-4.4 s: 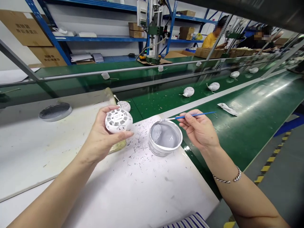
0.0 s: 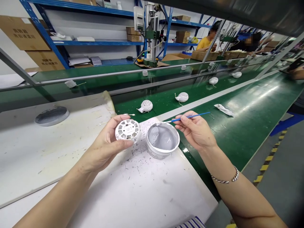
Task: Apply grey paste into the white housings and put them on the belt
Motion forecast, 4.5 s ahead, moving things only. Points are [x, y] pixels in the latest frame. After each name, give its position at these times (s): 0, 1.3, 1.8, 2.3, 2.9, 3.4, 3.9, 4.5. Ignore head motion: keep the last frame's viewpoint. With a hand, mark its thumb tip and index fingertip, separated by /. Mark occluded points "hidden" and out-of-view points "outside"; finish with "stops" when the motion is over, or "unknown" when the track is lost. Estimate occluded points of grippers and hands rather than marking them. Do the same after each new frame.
blue paintbrush: [184, 118] [187, 132] [193, 125] [196, 120] [191, 124] [187, 122] [184, 118] [184, 117]
round white housing: [128, 131] [136, 147] outside hidden hidden hidden hidden hidden
round white housing: [146, 106] [146, 106] [146, 106] [146, 106] [128, 95] [90, 115] [108, 126] [124, 141]
left hand: [136, 140]/[130, 119] [141, 143]/[139, 133] [22, 125]/[13, 119] [78, 106]/[71, 104] [128, 107]/[124, 91] [79, 109]/[89, 107] [99, 116]/[114, 113] [131, 148]/[129, 124]
right hand: [180, 115]/[183, 118] [175, 132]/[181, 132] unknown

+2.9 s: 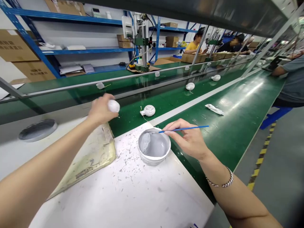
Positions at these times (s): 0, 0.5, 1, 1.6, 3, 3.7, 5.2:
blue paintbrush: [180, 129] [176, 127] [173, 123] [172, 122] [181, 173] [160, 185] [180, 145]
round white housing: [113, 106] [75, 128] [94, 137] [116, 150] [122, 167] [127, 196] hidden
left hand: [119, 115]/[114, 99] [65, 122]/[77, 119] [84, 130]/[102, 123] [119, 160]/[117, 135] [116, 147]/[127, 151] [122, 169]/[141, 174] unknown
right hand: [166, 132]/[167, 134] [164, 129]/[169, 130] [167, 121]/[172, 123] [172, 120]/[175, 121] [152, 172]/[152, 180] [135, 189]/[130, 182] [169, 133]/[161, 128]

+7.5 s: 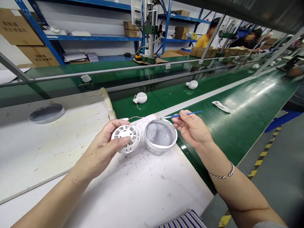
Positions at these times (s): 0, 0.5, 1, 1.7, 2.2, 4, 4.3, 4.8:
blue paintbrush: [179, 115] [166, 110] [181, 165] [180, 160] [172, 175] [196, 115] [181, 120] [183, 116]
round white housing: [126, 139] [126, 149] [124, 148] [132, 172] [137, 156] hidden hidden hidden
round white housing: [141, 98] [141, 98] [141, 98] [141, 98] [141, 98] [141, 98] [134, 97] [124, 95]
left hand: [130, 134]/[128, 125] [123, 126]/[130, 132] [123, 127]/[130, 135] [130, 137]/[145, 156] [148, 158]/[144, 142] [105, 99]/[98, 97] [136, 106]/[129, 100] [128, 99]/[121, 92]
right hand: [179, 111]/[180, 116] [168, 104]/[170, 110] [156, 157]/[149, 167] [155, 156]/[149, 155] [155, 157]/[146, 156] [177, 118]/[174, 115] [170, 122]/[166, 121] [172, 120]/[171, 120]

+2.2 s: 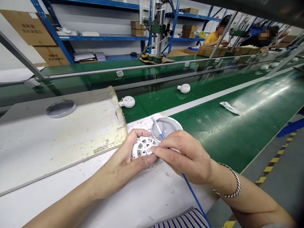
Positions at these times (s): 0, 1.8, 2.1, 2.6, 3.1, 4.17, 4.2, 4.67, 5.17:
blue paintbrush: [181, 170] [204, 114] [189, 119] [191, 115] [184, 112] [187, 105] [187, 104] [176, 119] [187, 122]
round white housing: [128, 102] [128, 102] [130, 99] [132, 94] [108, 95] [135, 136] [134, 136] [132, 139] [135, 138]
left hand: [156, 153]/[152, 138] [114, 96]/[107, 95] [142, 105]/[135, 98] [135, 97]/[129, 90] [108, 98]/[103, 92] [130, 119]/[137, 125] [130, 118]/[137, 125] [131, 122]/[139, 124] [141, 133]/[140, 124]
right hand: [163, 152]/[154, 150] [185, 117]/[182, 113] [177, 120]/[173, 119] [179, 118]/[178, 118] [184, 108]/[184, 111] [189, 99]/[189, 103] [189, 98]/[188, 102] [165, 120]/[170, 121] [173, 123]/[177, 124]

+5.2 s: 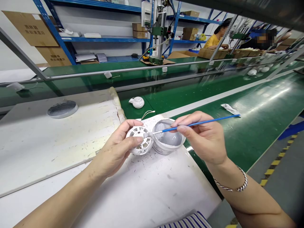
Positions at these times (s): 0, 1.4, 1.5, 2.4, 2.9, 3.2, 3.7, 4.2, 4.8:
blue paintbrush: [191, 125] [218, 118] [212, 120] [195, 122] [188, 116] [192, 115] [191, 117] [189, 128] [216, 120]
round white housing: [138, 103] [138, 103] [138, 103] [115, 89] [130, 116] [137, 125] [143, 135] [146, 140] [139, 132]
right hand: [177, 125]/[181, 127] [195, 117]/[200, 117] [190, 120]/[194, 120] [181, 125]/[181, 125] [190, 111]/[190, 115] [191, 112]/[191, 114] [192, 112]/[192, 116] [176, 129]/[181, 129] [205, 118]/[208, 119]

